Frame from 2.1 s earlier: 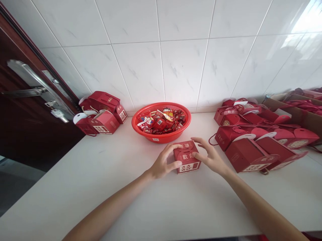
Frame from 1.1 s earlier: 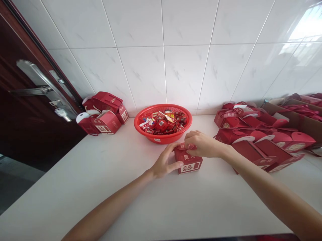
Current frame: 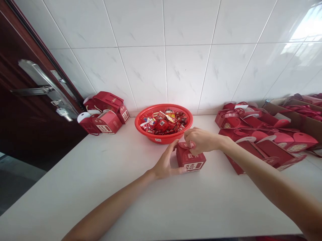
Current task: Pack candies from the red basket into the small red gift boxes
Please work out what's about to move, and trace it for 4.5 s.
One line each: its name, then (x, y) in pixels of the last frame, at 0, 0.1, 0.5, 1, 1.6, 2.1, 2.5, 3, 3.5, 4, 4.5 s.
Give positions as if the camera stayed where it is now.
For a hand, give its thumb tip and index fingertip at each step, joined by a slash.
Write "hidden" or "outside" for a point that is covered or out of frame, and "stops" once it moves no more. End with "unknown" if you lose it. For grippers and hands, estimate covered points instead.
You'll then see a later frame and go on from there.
closed red gift box: (191, 158) (191, 157) (194, 154) (194, 160) (193, 158) (186, 152) (187, 152) (263, 139) outside (321, 156) outside
left hand: (187, 171)/(182, 140) (187, 171)/(180, 139) (186, 170)/(179, 138) (187, 170)/(181, 140) (189, 170)/(182, 141) (188, 168)/(176, 140) (188, 169)/(176, 141) (182, 165)/(177, 144) (183, 165)/(183, 148) (183, 167)/(185, 152) (184, 168)/(185, 153)
right hand: (193, 150)/(193, 151) (194, 149)/(193, 150) (197, 145)/(194, 146) (194, 147)/(193, 146) (194, 147)/(193, 146) (184, 155)/(190, 134) (187, 160)/(192, 136) (260, 149)/(292, 114) outside (315, 148)/outside outside

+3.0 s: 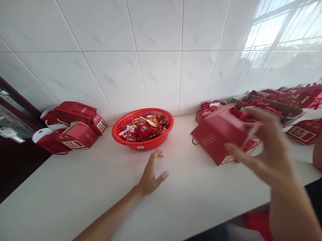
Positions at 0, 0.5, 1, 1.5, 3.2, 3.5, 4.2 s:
closed red gift box: (221, 134) (278, 145) (272, 139) (278, 134) stops
red gift box with white-lined flaps: (224, 150) (224, 150) (224, 150) (224, 150) (224, 150) (237, 149) (244, 143)
left hand: (167, 170)/(160, 149) (168, 169)/(166, 152) (169, 171)/(169, 155) (169, 172)/(169, 156) (217, 183)/(218, 163) (240, 179)/(234, 157) (248, 171)/(242, 152)
right hand: (226, 142)/(242, 110) (277, 141)/(292, 133) (269, 133)/(288, 128) (274, 134)/(298, 127) (273, 141)/(274, 147) (276, 139)/(281, 148) (281, 134)/(288, 136)

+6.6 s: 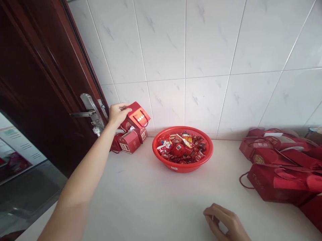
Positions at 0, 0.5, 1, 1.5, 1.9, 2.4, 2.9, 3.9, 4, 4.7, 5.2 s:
open red gift box with cord handles: (136, 116) (199, 239) (206, 197) (208, 203) (206, 202) (199, 199) (194, 199) (189, 194) (189, 194) (185, 194) (185, 194)
left hand: (131, 110)/(132, 107) (195, 218)/(202, 225) (226, 239)/(229, 235) (199, 200)/(198, 206) (197, 200)/(203, 196) (204, 210)/(194, 175) (201, 212)/(187, 182) (185, 208)/(181, 180) (185, 209)/(181, 181) (175, 153)/(178, 150) (186, 161)/(191, 147)
right hand: (209, 214)/(206, 222) (226, 196)/(220, 195) (215, 207)/(218, 192) (219, 193)/(216, 200) (219, 190)/(221, 205) (213, 189)/(221, 203) (207, 196)/(196, 182) (199, 193)/(192, 169) (200, 194)/(193, 169) (209, 148)/(207, 150) (198, 134)/(197, 136)

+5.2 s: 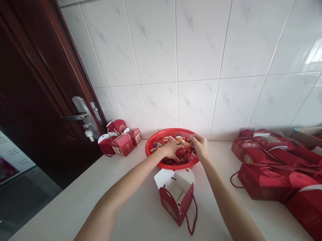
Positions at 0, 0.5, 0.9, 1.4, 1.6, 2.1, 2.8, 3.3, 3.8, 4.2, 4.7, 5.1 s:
handful of red and yellow wrapped candies: hidden hidden hidden hidden hidden hidden (189, 135) (197, 135) (195, 135) (190, 134) stops
right hand: (189, 135)/(188, 138) (188, 138)/(187, 139) (187, 136)/(187, 137) (184, 140)/(183, 140) (186, 139)/(184, 140) (187, 139)/(186, 140) (186, 135)/(188, 141) (191, 134)/(194, 140) (193, 133)/(193, 138) (190, 132)/(192, 138) stops

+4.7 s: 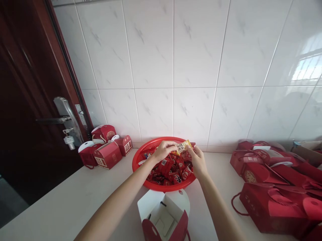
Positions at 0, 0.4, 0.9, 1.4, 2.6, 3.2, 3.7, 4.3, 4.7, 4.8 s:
handful of red and yellow wrapped candies: (185, 146) (187, 146) (190, 148) (193, 149) (193, 150) (193, 149) (193, 149) (189, 151) (185, 152) (186, 151)
left hand: (179, 147)/(180, 152) (181, 147)/(183, 152) (171, 163)/(174, 163) (167, 162)/(173, 158) (173, 150)/(172, 155) (171, 155)/(174, 154) (175, 179)/(177, 178) (175, 149)/(174, 153) (178, 149)/(179, 146) (175, 152)/(177, 149)
right hand: (186, 143)/(186, 149) (185, 143)/(186, 147) (186, 145)/(189, 147) (190, 145)/(193, 147) (190, 144)/(192, 146) (190, 144)/(192, 146) (189, 144)/(191, 146) (185, 146)/(185, 147) stops

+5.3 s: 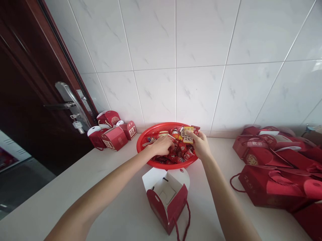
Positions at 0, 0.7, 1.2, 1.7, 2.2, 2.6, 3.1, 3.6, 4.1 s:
handful of red and yellow wrapped candies: (189, 135) (191, 134) (188, 135) (187, 133) (194, 134) (196, 135) (198, 135) stops
red candy packet with gold ends: hidden (176, 141) (173, 132) (170, 129) (173, 134) (174, 134) (175, 137) stops
left hand: (169, 151)/(174, 152) (177, 137)/(177, 137) (169, 131)/(167, 126) (168, 132)/(165, 124) (167, 133)/(168, 128) (166, 135)/(168, 130) (167, 136)/(169, 133) (168, 137)/(169, 136) (169, 139)/(170, 137)
right hand: (186, 130)/(187, 130) (188, 129)/(189, 130) (183, 130)/(185, 131) (176, 131)/(179, 129) (182, 135)/(185, 130) (183, 137)/(186, 130) (185, 139)/(188, 132) stops

